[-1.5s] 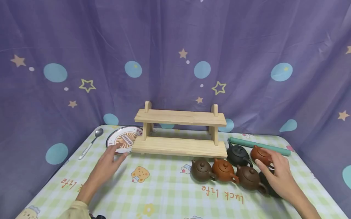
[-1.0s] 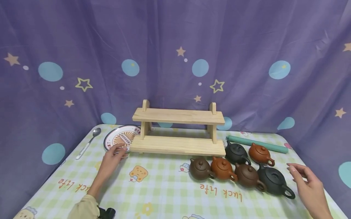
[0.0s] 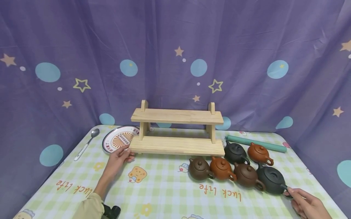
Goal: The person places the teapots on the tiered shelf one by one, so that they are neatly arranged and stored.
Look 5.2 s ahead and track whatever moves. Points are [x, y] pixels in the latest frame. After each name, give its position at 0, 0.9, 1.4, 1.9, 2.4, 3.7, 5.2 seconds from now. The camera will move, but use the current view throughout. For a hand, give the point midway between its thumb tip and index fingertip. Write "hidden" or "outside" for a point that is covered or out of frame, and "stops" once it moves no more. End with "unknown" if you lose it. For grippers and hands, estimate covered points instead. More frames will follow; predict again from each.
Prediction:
large black teapot: [271, 179] [271, 179] [271, 180] [272, 180] [272, 174] [249, 153] [217, 134]
right hand: [281, 190] [282, 192] [284, 192] [285, 191] [289, 188] [265, 164] [231, 140]

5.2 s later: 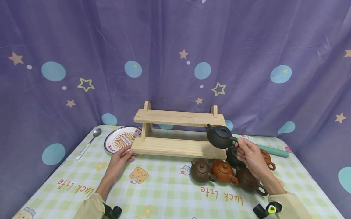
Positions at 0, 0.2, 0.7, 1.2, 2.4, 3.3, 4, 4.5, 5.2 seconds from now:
large black teapot: [220, 137] [217, 135] [209, 130] [204, 127] [187, 120] [180, 117] [174, 115] [170, 113] [166, 113]
right hand: [233, 143] [229, 140] [221, 135] [215, 132] [197, 124] [188, 121] [182, 118] [177, 116] [172, 116]

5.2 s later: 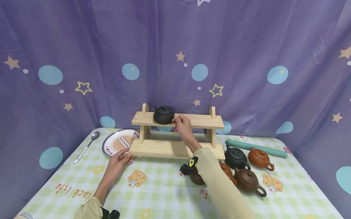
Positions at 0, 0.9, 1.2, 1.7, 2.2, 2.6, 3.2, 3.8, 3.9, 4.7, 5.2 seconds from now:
right hand: [169, 118] [169, 118] [171, 119] [179, 121] [190, 128] [200, 134] [212, 142] [225, 148] [227, 149] [243, 157] [256, 164]

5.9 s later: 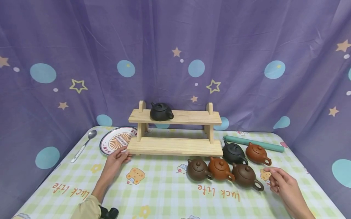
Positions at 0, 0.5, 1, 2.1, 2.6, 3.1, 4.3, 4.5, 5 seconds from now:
brown clay teapot: [245, 175] [245, 175] [245, 175] [245, 175] [245, 175] [244, 175] [245, 171] [244, 169] [240, 163]
right hand: [263, 169] [264, 176] [261, 180] [255, 184] [253, 185] [254, 185] [257, 179] [256, 177] [253, 171]

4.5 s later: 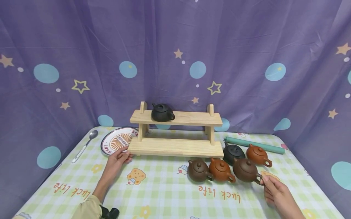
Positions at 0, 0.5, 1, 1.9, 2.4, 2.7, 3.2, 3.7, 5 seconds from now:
brown clay teapot: [245, 170] [242, 164] [235, 156] [223, 146] [219, 142] [218, 141] [215, 138] [211, 134] [199, 125]
right hand: [257, 179] [253, 173] [246, 165] [234, 154] [230, 150] [228, 148] [225, 144] [221, 140] [209, 130]

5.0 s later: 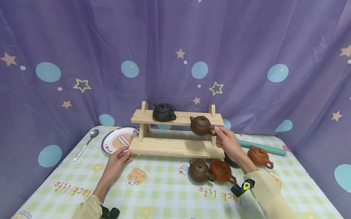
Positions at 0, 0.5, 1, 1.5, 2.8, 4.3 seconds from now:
brown clay teapot: [201, 125] [197, 123] [194, 120] [192, 117] [186, 113] [184, 112]
right hand: [210, 131] [207, 128] [203, 125] [200, 123] [193, 118] [189, 116]

